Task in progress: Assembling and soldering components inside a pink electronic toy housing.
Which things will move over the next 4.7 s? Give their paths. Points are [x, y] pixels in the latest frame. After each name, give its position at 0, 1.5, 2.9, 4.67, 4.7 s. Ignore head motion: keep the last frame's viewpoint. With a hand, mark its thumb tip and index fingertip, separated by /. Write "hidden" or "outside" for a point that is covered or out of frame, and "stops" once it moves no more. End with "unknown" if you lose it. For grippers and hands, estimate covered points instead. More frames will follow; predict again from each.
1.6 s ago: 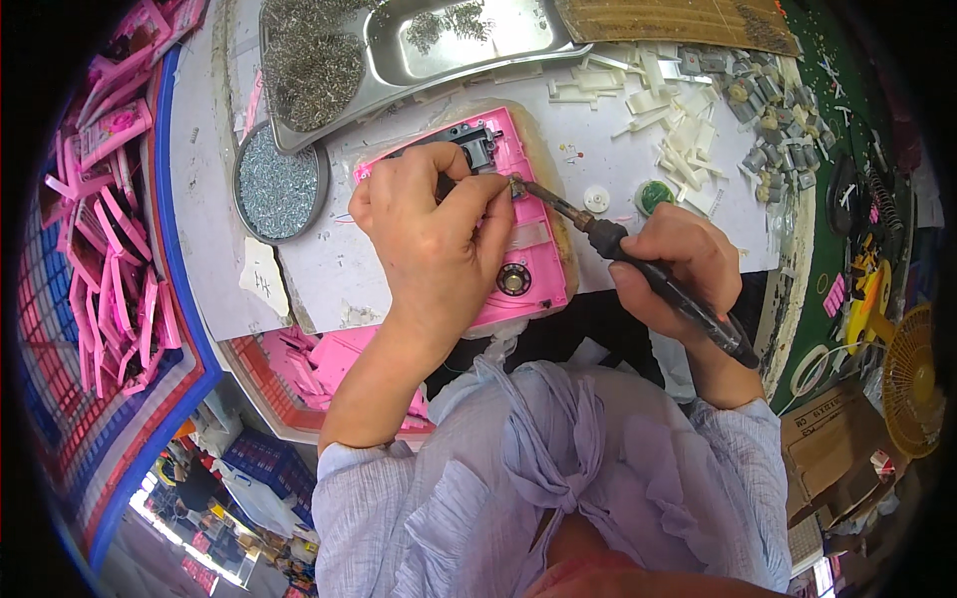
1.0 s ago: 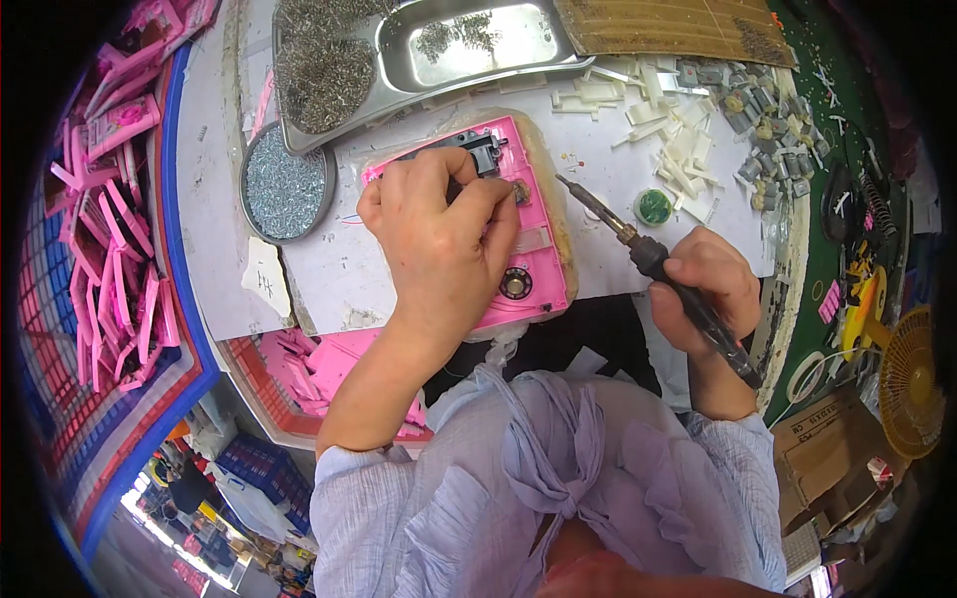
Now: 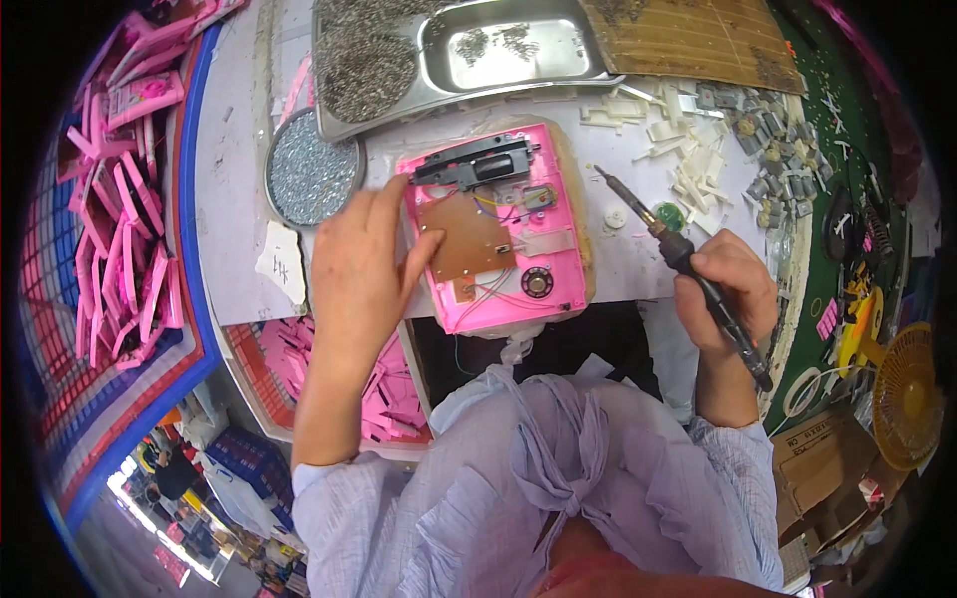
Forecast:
black soldering iron: [686, 265] [595, 166] [586, 267] [599, 262] [599, 262]
left hand: [430, 232]/[415, 186] [470, 201]/[464, 197] [475, 202]/[464, 199] [486, 212]/[473, 209] [486, 212]/[473, 210]
right hand: [669, 273]/[697, 255] [560, 194]/[552, 130] [568, 266]/[563, 254] [581, 262]/[579, 251] [580, 261]/[578, 249]

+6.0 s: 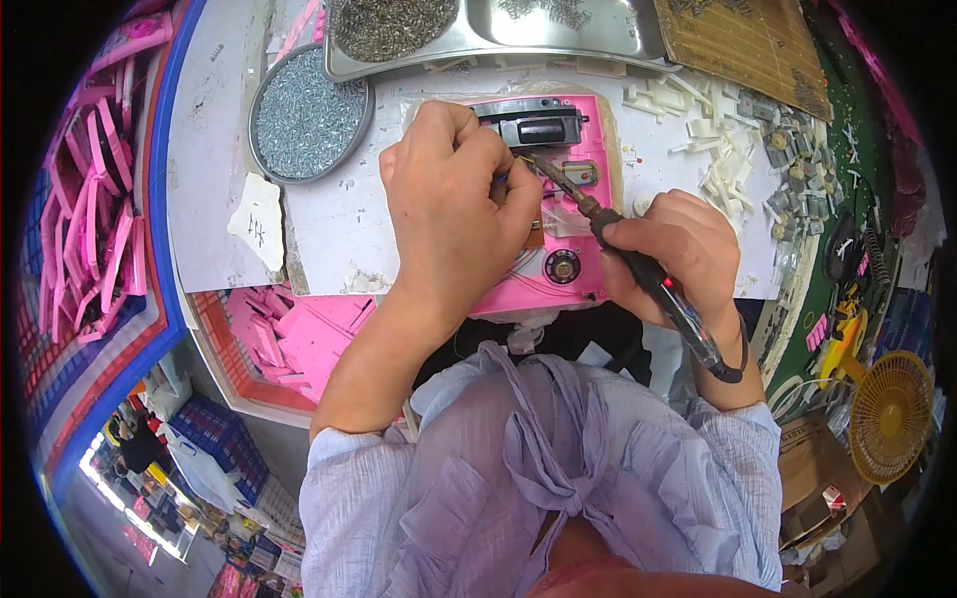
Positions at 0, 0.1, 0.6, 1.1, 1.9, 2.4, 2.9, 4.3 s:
black soldering iron: [627, 248] [628, 248] [687, 278] [732, 294] [626, 181] [725, 326] [695, 319] [699, 315]
left hand: [514, 171]/[496, 172] [514, 171]/[496, 172] [515, 169]/[498, 175] [507, 177]/[488, 161] [555, 216]/[546, 201] [545, 245]/[549, 226] [539, 245]/[547, 226] [541, 247]/[543, 234]
right hand: [603, 246]/[612, 227] [602, 245]/[612, 228] [645, 265]/[669, 251] [677, 268]/[705, 254] [583, 197]/[594, 143] [686, 313]/[692, 289] [655, 311]/[659, 291] [655, 311]/[659, 288]

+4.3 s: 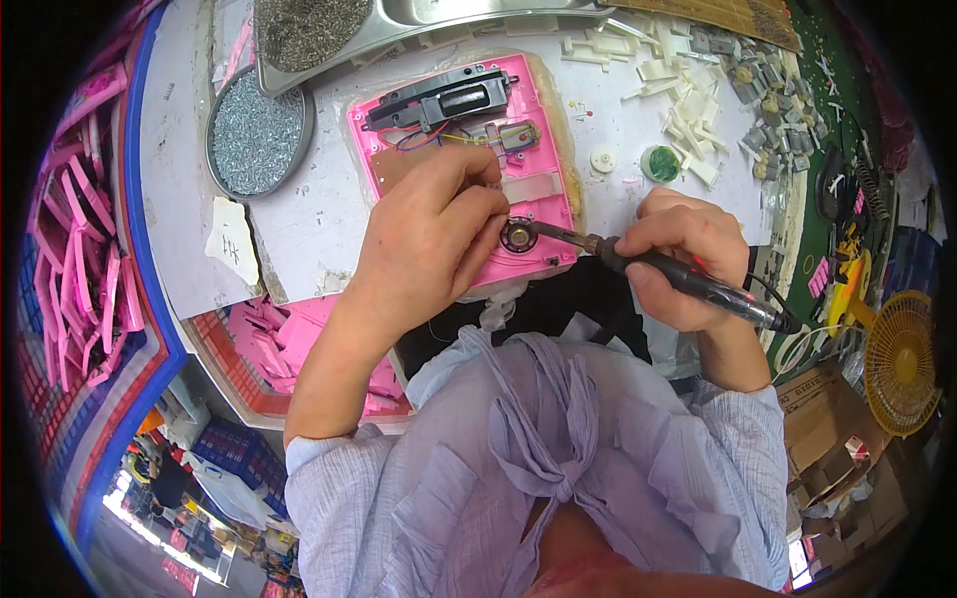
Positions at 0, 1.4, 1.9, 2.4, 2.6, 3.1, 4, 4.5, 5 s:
black soldering iron: [653, 265] [674, 260] [667, 258] [863, 284] [900, 357] [878, 209] stops
left hand: [496, 219]/[494, 205] [491, 231]/[506, 212] [494, 237]/[508, 213] [482, 226]/[492, 211] [480, 218]/[493, 205] [459, 226]/[467, 196] [460, 233]/[470, 208] [464, 236]/[477, 219] [476, 238]/[484, 217]
right hand: [626, 269]/[624, 244] [639, 270]/[640, 246] [628, 265]/[628, 242] [859, 288]/[859, 273] [891, 336]/[890, 335] [867, 254]/[858, 227] [554, 254]/[562, 217] [528, 246]/[543, 234] [530, 242]/[536, 227]

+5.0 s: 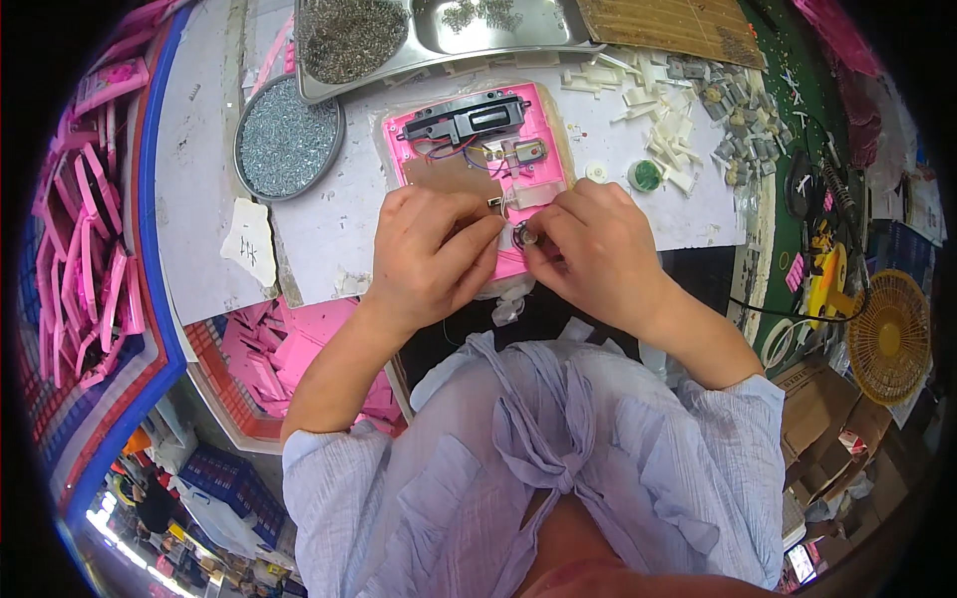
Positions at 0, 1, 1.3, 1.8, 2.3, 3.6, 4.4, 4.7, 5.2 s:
left hand: [490, 241]/[500, 220] [502, 175]/[519, 142] [507, 175]/[521, 145] [509, 166]/[517, 146] [508, 173]/[519, 147] [507, 174]/[510, 149] [508, 162]/[505, 143] [512, 164]/[518, 139] [516, 175]/[528, 151]
right hand: [536, 245]/[542, 231] [557, 153]/[568, 150] [548, 155]/[561, 147] [564, 144]/[566, 136] [555, 155]/[569, 146] [560, 171]/[560, 153] [605, 145]/[607, 135] [562, 159]/[566, 149] [548, 161]/[568, 153]

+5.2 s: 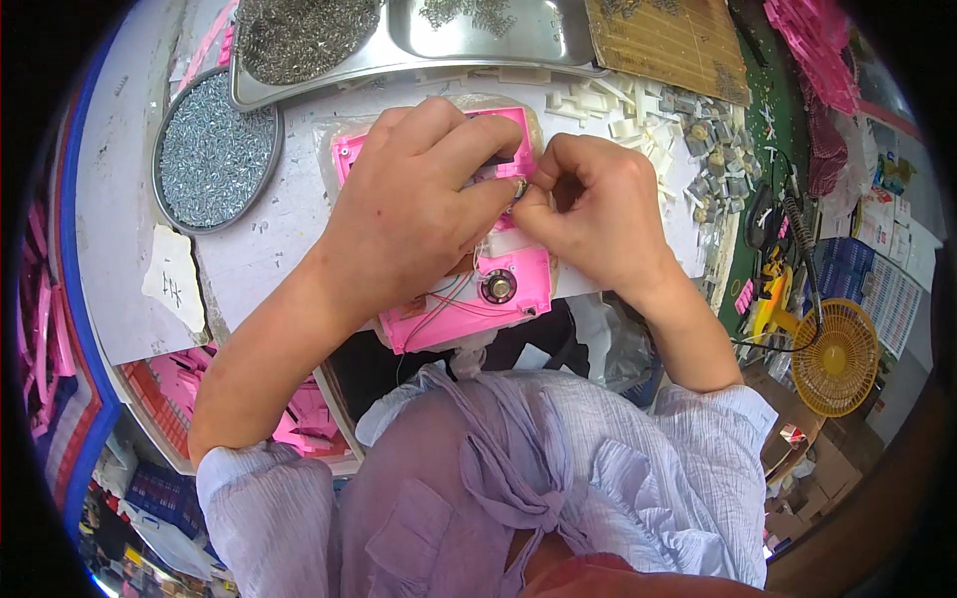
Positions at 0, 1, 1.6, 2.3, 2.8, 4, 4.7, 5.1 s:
left hand: [487, 213]/[506, 188] [498, 193]/[499, 176] [497, 198]/[510, 175] [491, 193]/[503, 173] [483, 193]/[503, 176] [482, 200]/[494, 180] [486, 188]/[497, 176] [464, 170]/[475, 157]
right hand: [522, 196]/[546, 188] [544, 209]/[542, 191] [528, 260]/[517, 211] [551, 260]/[547, 221] [550, 257]/[545, 227] [526, 263]/[523, 218] [558, 237]/[563, 217] [768, 32]/[768, 35]

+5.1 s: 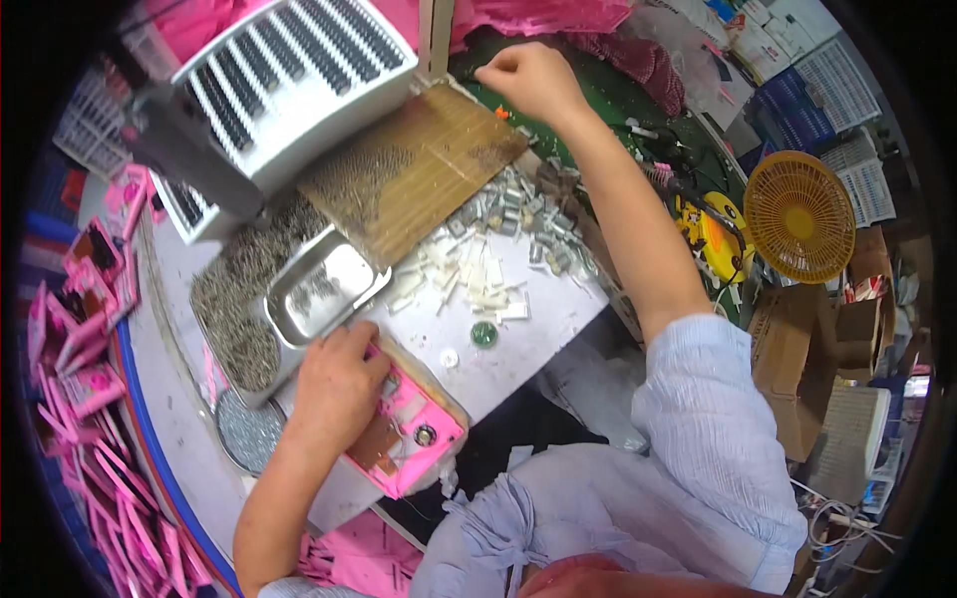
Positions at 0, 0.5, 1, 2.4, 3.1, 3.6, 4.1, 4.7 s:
pink plastic back cover: hidden [560, 4] [467, 121] [287, 447] [382, 409] [380, 421] stops
left hand: [373, 383]/[374, 373] [386, 412]/[386, 382] [265, 325]/[323, 315] [259, 480]/[254, 446] [375, 429]/[311, 397] [377, 445]/[315, 417] [387, 464]/[355, 437] [261, 428]/[258, 431]
right hand: [476, 86]/[486, 80] [543, 36]/[544, 24] [572, 106]/[537, 70] [399, 357]/[400, 344] [455, 403]/[427, 359] [456, 412]/[414, 378] [453, 413]/[409, 387] [262, 408]/[259, 404]

